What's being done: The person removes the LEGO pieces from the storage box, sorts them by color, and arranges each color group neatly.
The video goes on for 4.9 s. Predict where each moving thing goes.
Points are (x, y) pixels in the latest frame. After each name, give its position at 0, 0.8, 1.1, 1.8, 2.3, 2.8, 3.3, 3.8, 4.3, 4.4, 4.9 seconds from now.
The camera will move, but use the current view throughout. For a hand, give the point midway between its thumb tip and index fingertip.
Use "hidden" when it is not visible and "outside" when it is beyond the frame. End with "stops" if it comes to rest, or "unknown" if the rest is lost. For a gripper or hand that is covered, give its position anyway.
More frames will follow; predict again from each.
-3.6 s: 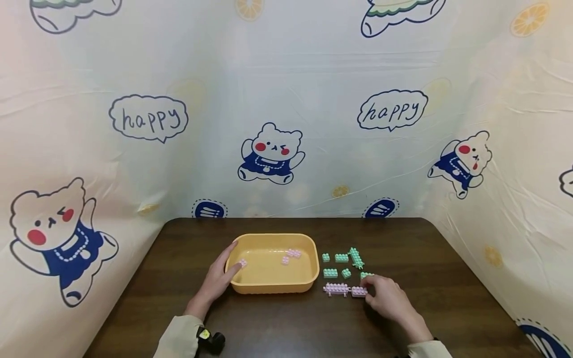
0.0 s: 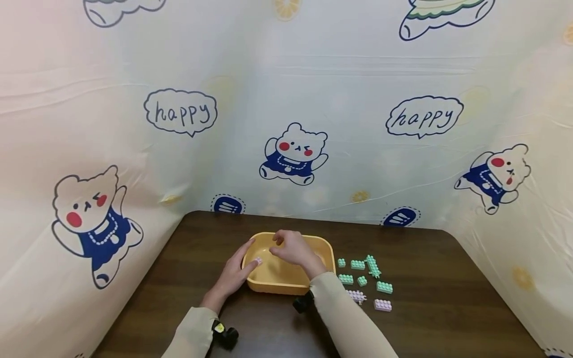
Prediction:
small lilac square brick: (259, 261) (259, 261) (259, 261) (259, 261) (262, 260) (264, 259) (267, 258) (284, 252) (308, 250) (312, 251) (336, 261)
right hand: (262, 246) (255, 252) (255, 257) (251, 264) (248, 266) (248, 265) (259, 262) (275, 255) (297, 255) (302, 255) (325, 265)

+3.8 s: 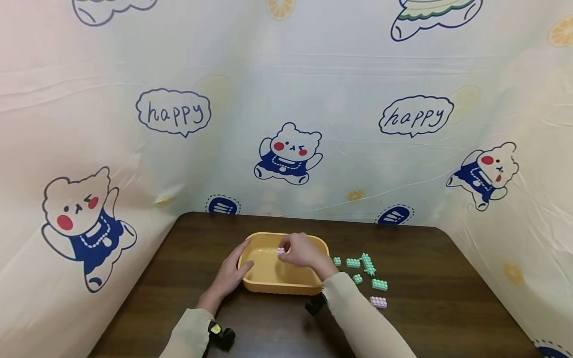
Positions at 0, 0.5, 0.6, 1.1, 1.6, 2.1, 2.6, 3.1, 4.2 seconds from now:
small lilac square brick: (280, 252) (303, 250) (308, 250) (331, 260) (343, 279) (344, 294) (342, 297) (340, 307) (339, 310)
right hand: (271, 255) (293, 254) (297, 255) (321, 264) (331, 282) (333, 297) (332, 300) (331, 309) (329, 312)

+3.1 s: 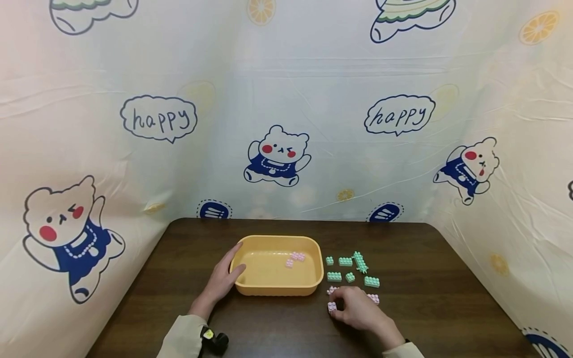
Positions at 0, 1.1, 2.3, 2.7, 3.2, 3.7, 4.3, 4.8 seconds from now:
right hand: (323, 309) (322, 311) (322, 281) (309, 259) (292, 253) (282, 261) stops

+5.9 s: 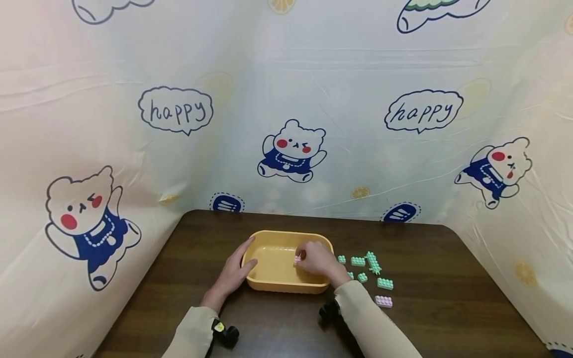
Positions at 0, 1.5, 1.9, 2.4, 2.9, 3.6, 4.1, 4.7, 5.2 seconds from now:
small lilac square brick: (297, 260) (334, 259) (347, 268) (356, 279) (360, 290) (361, 298) (360, 301) stops
right hand: (288, 262) (323, 262) (336, 270) (346, 282) (351, 291) (351, 298) (350, 300) (350, 304) (350, 305)

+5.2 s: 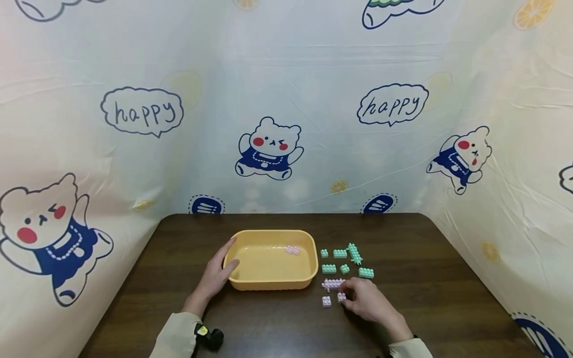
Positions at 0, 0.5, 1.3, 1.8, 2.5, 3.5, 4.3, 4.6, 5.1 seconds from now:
right hand: (332, 298) (333, 297) (324, 258) (296, 243) (281, 247) (281, 251) (280, 250) (277, 250) (283, 247)

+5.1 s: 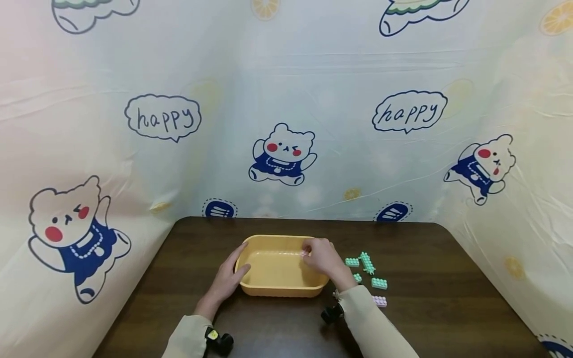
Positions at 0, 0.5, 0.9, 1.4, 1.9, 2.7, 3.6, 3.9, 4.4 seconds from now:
small lilac square brick: (304, 254) (325, 257) (341, 264) (357, 273) (370, 282) (386, 297) (395, 304) stops
right hand: (294, 253) (315, 258) (331, 265) (347, 274) (362, 282) (378, 299) (387, 306) stops

